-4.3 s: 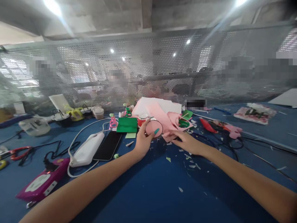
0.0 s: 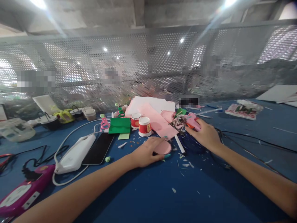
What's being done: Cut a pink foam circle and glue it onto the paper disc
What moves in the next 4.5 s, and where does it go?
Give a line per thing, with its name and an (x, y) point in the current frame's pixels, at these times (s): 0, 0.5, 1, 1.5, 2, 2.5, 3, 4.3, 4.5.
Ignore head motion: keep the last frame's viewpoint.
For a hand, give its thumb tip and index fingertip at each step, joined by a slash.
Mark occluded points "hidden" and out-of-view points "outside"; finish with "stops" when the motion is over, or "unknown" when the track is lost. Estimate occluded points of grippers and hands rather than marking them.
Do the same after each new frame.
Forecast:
pink foam circle: (163, 147) (163, 147) (163, 148) (163, 147) (162, 146) (149, 132) (149, 132) hidden hidden
white paper disc: hidden hidden hidden hidden hidden (161, 149) (161, 149) (153, 136) (151, 134)
left hand: (165, 158)/(167, 139) (165, 158)/(166, 139) (165, 157)/(166, 139) (165, 157)/(167, 139) (164, 153)/(165, 137) (145, 126)/(152, 128) (147, 129)/(151, 128) (158, 146)/(152, 126) (156, 141)/(150, 125)
right hand: (187, 127)/(192, 124) (186, 127)/(192, 127) (186, 127)/(193, 128) (186, 127)/(193, 128) (186, 127)/(193, 128) (186, 127)/(193, 127) (186, 127)/(193, 126) (184, 130)/(194, 128) (184, 131)/(194, 131)

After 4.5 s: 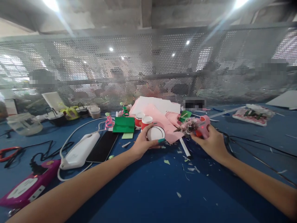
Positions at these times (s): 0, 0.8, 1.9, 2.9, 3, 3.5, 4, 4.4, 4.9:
white paper disc: (156, 134) (164, 143) (164, 142) (162, 140) (162, 140) (161, 138) stops
left hand: (162, 142)/(155, 125) (167, 147)/(164, 131) (166, 147)/(163, 132) (165, 144)/(161, 130) (165, 144)/(161, 130) (164, 142)/(159, 130) (163, 141)/(158, 129) (162, 140)/(158, 130) (162, 139)/(158, 129)
right hand: (191, 133)/(202, 133) (193, 136)/(206, 143) (194, 137)/(200, 141) stops

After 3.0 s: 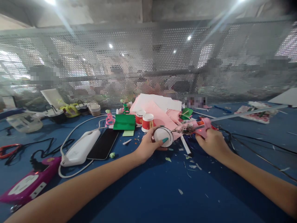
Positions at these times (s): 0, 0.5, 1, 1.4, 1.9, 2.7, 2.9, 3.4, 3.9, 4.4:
left hand: (167, 141)/(162, 127) (165, 139)/(160, 127) (164, 138)/(159, 126) stops

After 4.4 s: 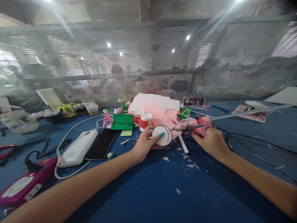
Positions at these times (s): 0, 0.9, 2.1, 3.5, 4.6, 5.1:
pink hot glue gun: (197, 125) (198, 124) (199, 124) (197, 117) stops
right hand: (193, 131)/(202, 137) (192, 130)/(200, 135) (197, 131)/(203, 137) (195, 126)/(203, 124) (200, 126)/(202, 123) (202, 125)/(204, 124)

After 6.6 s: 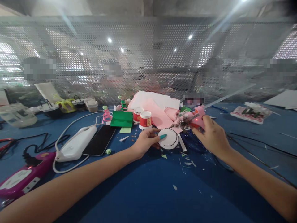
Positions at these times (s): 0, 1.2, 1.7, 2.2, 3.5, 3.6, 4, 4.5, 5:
white paper disc: (168, 139) (166, 135) (162, 130) (163, 129) stops
left hand: (165, 137)/(163, 132) (163, 135)/(160, 130) (160, 135)/(157, 124) (158, 132)/(156, 125) stops
right hand: (194, 126)/(198, 123) (200, 123)/(202, 123) (194, 125)/(202, 123) (191, 128)/(199, 125) (199, 126)/(200, 126) (200, 125)/(200, 126) (196, 125)/(201, 123) (192, 129)/(194, 127) (196, 128)/(197, 126)

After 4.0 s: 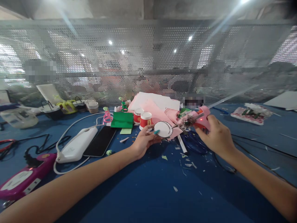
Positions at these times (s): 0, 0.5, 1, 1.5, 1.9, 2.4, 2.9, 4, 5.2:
white paper disc: (163, 129) (163, 129) (163, 129) (163, 129) (163, 129) (166, 132) (168, 135) (168, 135) (168, 148)
pink hot glue gun: (197, 118) (190, 123) (191, 123) (194, 120) (196, 119) (194, 118) (187, 121) (187, 120) (191, 122)
left hand: (158, 134)/(156, 126) (159, 133)/(156, 126) (157, 133)/(156, 126) (158, 133)/(156, 126) (158, 134)/(158, 126) (161, 135)/(163, 131) (163, 139)/(165, 134) (164, 140)/(165, 134) (162, 144)/(166, 142)
right hand: (196, 126)/(202, 124) (193, 131)/(195, 128) (196, 129)/(197, 127) (199, 127)/(200, 125) (197, 127)/(201, 124) (187, 126)/(198, 125) (185, 128)/(189, 127) (189, 127)/(189, 127) (187, 128)/(196, 127)

